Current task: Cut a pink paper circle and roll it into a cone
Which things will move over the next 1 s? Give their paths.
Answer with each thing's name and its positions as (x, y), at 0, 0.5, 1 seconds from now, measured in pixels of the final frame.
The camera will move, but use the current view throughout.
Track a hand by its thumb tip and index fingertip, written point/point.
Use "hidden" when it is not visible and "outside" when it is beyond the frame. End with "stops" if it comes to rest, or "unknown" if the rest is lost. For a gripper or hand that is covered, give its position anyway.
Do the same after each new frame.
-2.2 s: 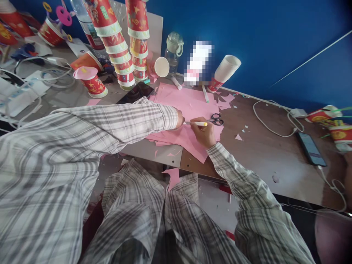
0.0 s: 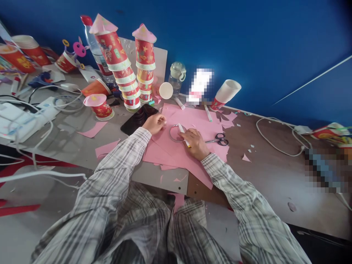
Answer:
white pen with yellow end: (185, 136) (201, 126) (192, 129)
clear round ring template: (177, 133) (198, 127) (199, 126)
left hand: (166, 122)/(166, 122) (168, 125)/(169, 118) (173, 132)/(171, 126)
right hand: (182, 140)/(176, 135) (198, 130)/(194, 123) (190, 134)/(185, 127)

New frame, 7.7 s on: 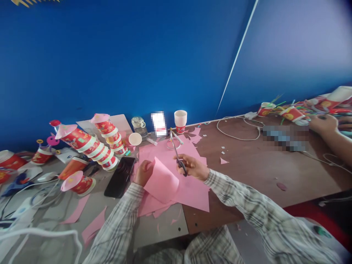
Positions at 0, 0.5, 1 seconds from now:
pink paper sheet: (161, 180) (156, 167) (162, 166)
left hand: (152, 165)/(152, 165) (142, 161)/(137, 156) (149, 162)/(144, 155)
right hand: (174, 170)/(175, 162) (171, 170)/(167, 157) (169, 160)/(178, 154)

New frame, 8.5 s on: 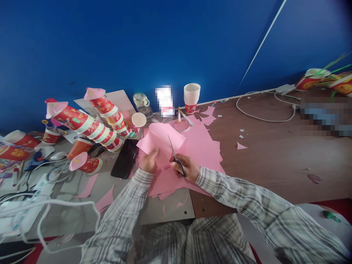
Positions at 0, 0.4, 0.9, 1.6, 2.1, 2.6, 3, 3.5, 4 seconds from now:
black-handled scissors: (175, 157) (173, 159) (173, 160) (173, 159) (174, 159) (174, 159) (175, 159) (173, 160) (172, 163)
pink paper sheet: hidden (162, 142) (160, 142) (160, 142) (160, 142) (166, 144) (166, 144) (163, 146) (157, 148)
right hand: (164, 165)/(171, 163) (162, 171)/(171, 165) (162, 173)/(171, 167) (163, 168)/(169, 166) (164, 167)/(169, 167) (163, 168)/(170, 166) (163, 168)/(171, 167) (163, 171)/(171, 168) (162, 179)/(171, 170)

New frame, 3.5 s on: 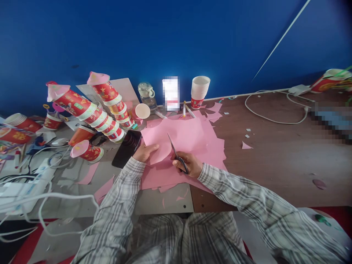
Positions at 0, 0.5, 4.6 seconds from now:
right hand: (165, 164)/(173, 162) (163, 172)/(172, 164) (168, 158)/(177, 156)

